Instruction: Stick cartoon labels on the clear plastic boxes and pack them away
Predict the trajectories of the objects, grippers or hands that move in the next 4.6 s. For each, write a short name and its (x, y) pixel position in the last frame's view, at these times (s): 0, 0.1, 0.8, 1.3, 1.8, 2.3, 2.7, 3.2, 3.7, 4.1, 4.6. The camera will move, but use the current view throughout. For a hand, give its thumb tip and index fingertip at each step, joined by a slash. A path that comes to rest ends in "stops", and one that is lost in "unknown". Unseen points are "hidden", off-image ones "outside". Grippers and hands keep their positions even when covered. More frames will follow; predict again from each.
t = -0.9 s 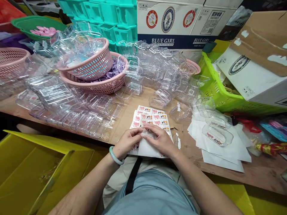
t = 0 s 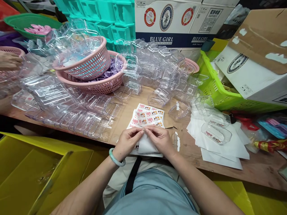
cartoon label: (145, 127) (145, 126) (170, 122) (179, 98) (170, 95) (185, 106) (183, 111) (159, 130) (153, 127) (151, 127) (154, 126)
clear plastic box: (160, 98) (160, 98) (160, 98) (158, 95) (153, 109) (151, 118) (161, 124) (157, 127) (153, 128) (152, 128) (155, 127)
left hand: (146, 132)/(146, 134) (143, 131)/(143, 134) (161, 125)/(162, 126) (152, 96)/(150, 89) (142, 105)/(144, 99) (157, 115)/(153, 101) (153, 122)/(156, 116) (150, 124)/(153, 120) (148, 125)/(151, 120) (147, 124)/(150, 120) (153, 130)/(152, 120)
right hand: (147, 130)/(143, 129) (148, 128)/(145, 127) (166, 128)/(169, 118) (173, 112)/(183, 99) (150, 118)/(171, 89) (159, 124)/(186, 103) (170, 123)/(188, 107) (165, 128)/(163, 128) (156, 128)/(156, 129) (154, 128)/(153, 129) (157, 129)/(159, 128)

